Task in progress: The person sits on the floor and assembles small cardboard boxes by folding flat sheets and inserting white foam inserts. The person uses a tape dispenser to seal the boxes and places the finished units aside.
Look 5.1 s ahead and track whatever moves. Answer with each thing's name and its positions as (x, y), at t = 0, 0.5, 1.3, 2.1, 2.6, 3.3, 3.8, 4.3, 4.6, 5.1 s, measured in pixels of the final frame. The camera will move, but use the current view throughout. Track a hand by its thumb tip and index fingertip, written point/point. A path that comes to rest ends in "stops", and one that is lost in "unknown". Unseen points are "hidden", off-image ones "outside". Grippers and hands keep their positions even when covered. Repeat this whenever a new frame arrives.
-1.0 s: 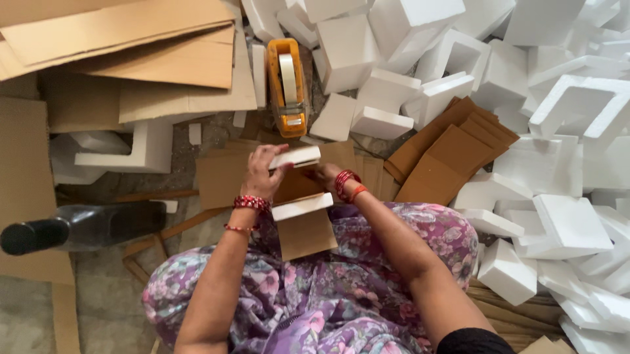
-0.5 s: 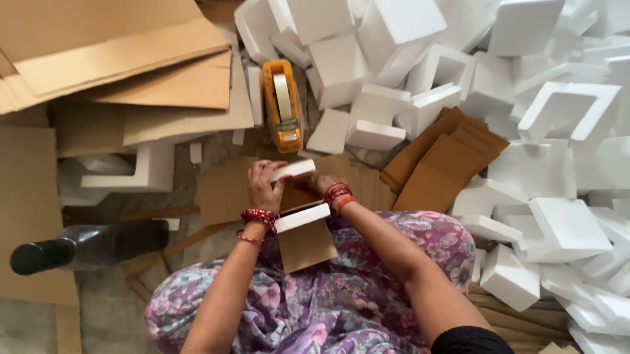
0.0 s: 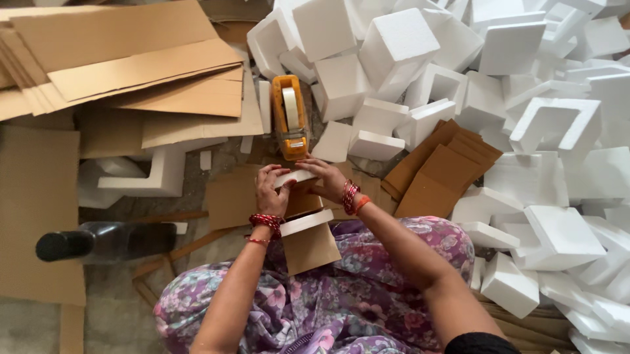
strip of clear tape: hidden hidden hidden hidden hidden (298, 133) (310, 172) (310, 178) (312, 180) (312, 171)
left hand: (294, 180)/(287, 170) (277, 177)/(268, 162) (282, 177)/(280, 174) (286, 180)/(297, 167) (286, 186)/(299, 169) (292, 186)/(301, 167) stops
right hand: (305, 190)/(299, 161) (307, 182)/(299, 164) (303, 184)/(307, 167) (311, 181)/(302, 163) (308, 185)/(304, 169) (298, 130)/(301, 137) (321, 192)/(322, 194) (316, 201)/(319, 203) (311, 194)/(317, 188) (319, 175)/(318, 168)

